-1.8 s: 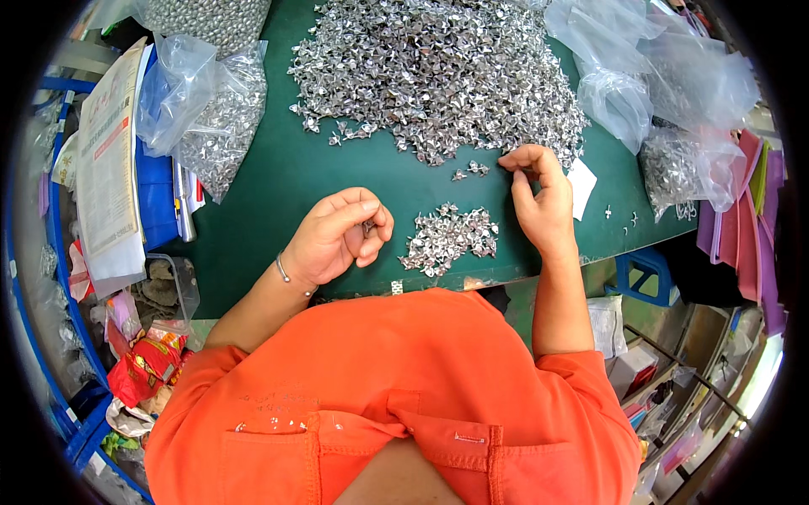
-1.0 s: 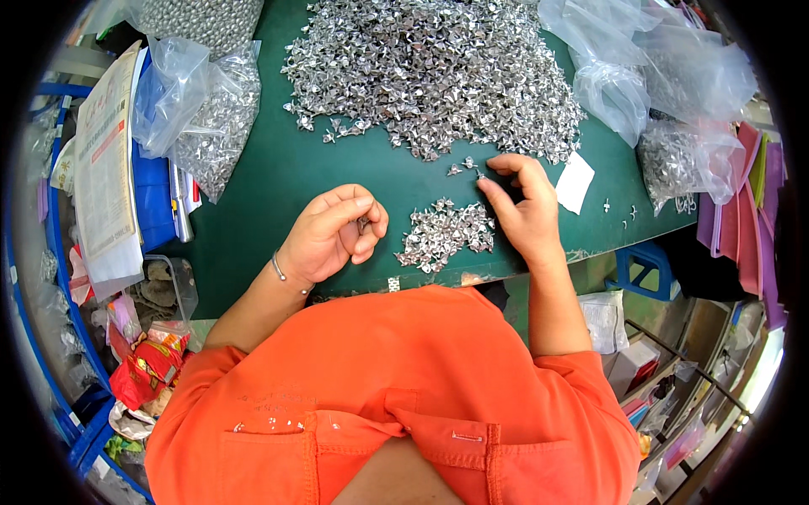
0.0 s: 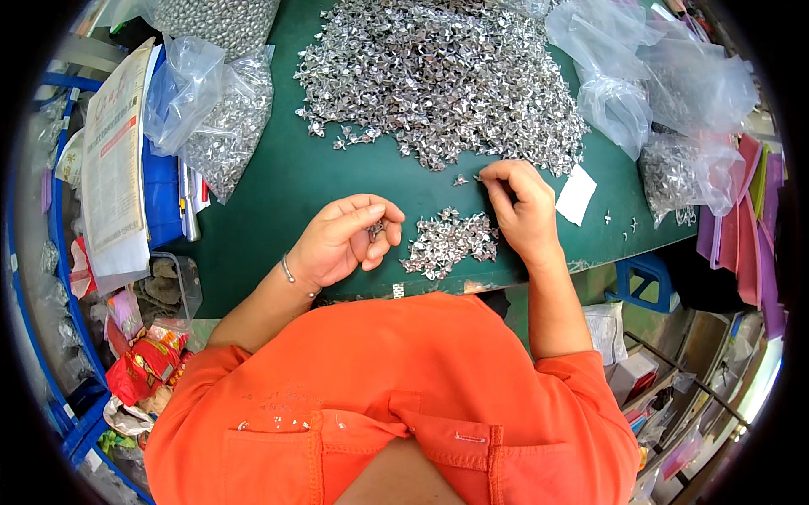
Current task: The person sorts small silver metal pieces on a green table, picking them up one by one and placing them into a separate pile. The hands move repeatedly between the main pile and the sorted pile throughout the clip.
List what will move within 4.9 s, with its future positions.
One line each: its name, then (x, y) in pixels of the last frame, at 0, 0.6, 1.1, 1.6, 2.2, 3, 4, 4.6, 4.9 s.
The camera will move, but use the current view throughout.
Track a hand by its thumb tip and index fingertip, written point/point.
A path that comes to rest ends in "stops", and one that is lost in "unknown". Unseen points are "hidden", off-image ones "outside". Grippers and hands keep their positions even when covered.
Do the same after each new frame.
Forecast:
small silver metal piece: (460, 181) (460, 181) (460, 181) (460, 181) (464, 186) (473, 183) (473, 183) (481, 181) (483, 196)
right hand: (490, 179)/(489, 171) (488, 189)/(490, 182) (484, 195)/(488, 189) (487, 198)/(491, 192) (482, 192)/(477, 188) (511, 174)/(510, 170) (496, 181)/(494, 174) (489, 193)/(487, 190) (513, 195)/(511, 191)

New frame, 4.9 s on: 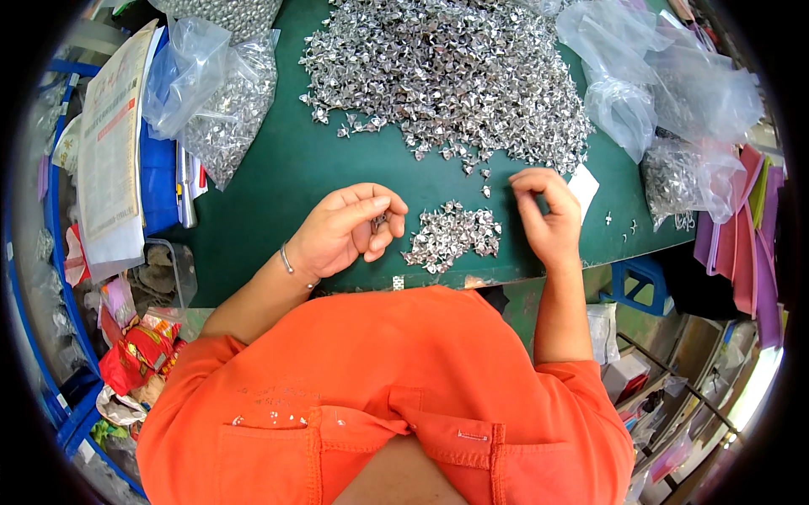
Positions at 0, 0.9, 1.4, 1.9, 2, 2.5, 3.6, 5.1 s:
small silver metal piece: hidden hidden hidden (473, 174) (473, 174) (473, 174) (473, 174) (483, 196)
right hand: (516, 191)/(514, 187) (497, 202)/(498, 199) (476, 223)/(481, 211) (506, 174)/(501, 161) (490, 180)/(489, 167) (500, 190)/(506, 180) (491, 188)/(495, 184) (490, 200)/(494, 193)

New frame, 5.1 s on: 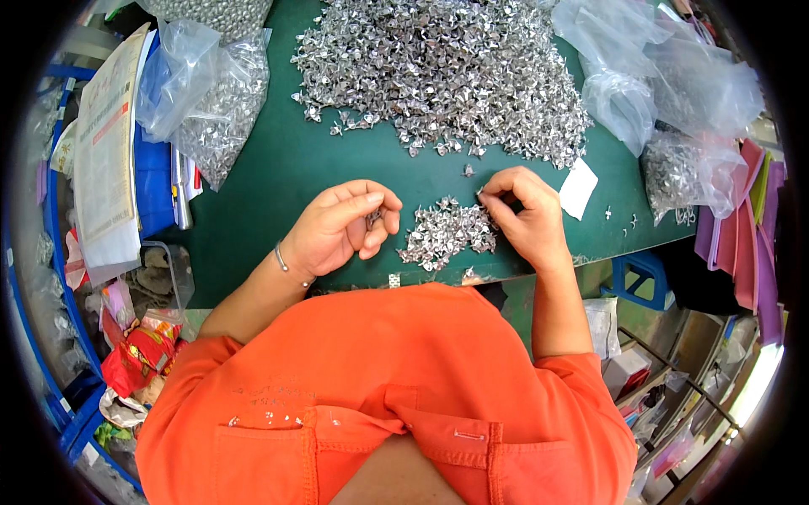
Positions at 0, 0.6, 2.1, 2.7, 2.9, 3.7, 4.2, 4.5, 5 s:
small silver metal piece: (468, 169) (480, 184) hidden hidden hidden hidden hidden hidden hidden
right hand: (488, 196)/(492, 189) (494, 187)/(496, 185) (502, 186)/(498, 181) (499, 182)/(503, 174) (484, 186)/(493, 180) (531, 162)/(525, 148) (506, 185)/(508, 173) (515, 196)/(518, 193) (511, 196)/(513, 193)

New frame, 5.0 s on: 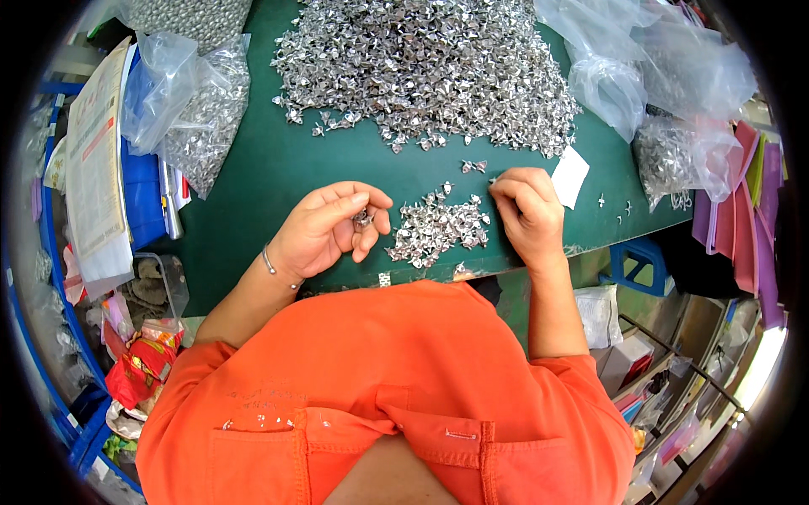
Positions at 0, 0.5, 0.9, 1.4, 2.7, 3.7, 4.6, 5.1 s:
bunch of small silver metal pieces: (364, 217) (364, 217) (363, 218) (364, 218) (397, 218) (379, 209) stops
small silver metal piece: (493, 181) (478, 208) hidden hidden hidden hidden hidden hidden
small silver metal piece: hidden hidden hidden hidden hidden (439, 165) (450, 167) (462, 156)
left hand: (356, 188)/(386, 203) (358, 190)/(387, 202) (357, 189)/(386, 203) (357, 188)/(387, 202) (392, 176)/(428, 200) (366, 170)/(403, 192) stops
right hand: (500, 187)/(502, 184) (489, 215)/(490, 208) (501, 180)/(498, 178) (490, 182)/(498, 170) (449, 166)/(437, 157) (484, 126)/(478, 117) (458, 169)/(459, 159) (504, 137)/(499, 132)

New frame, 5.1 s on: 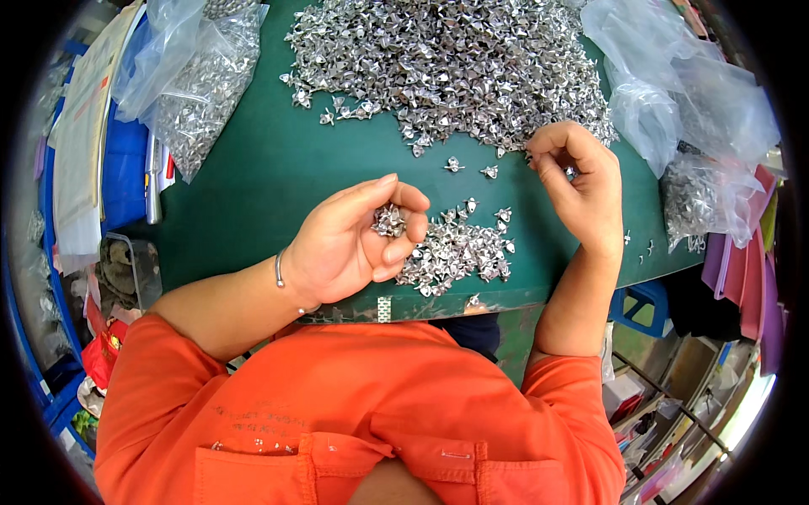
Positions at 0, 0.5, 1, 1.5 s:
right hand: (539, 155)/(535, 149) (492, 183)/(496, 176) (470, 168)/(462, 160) (464, 172)/(465, 160)

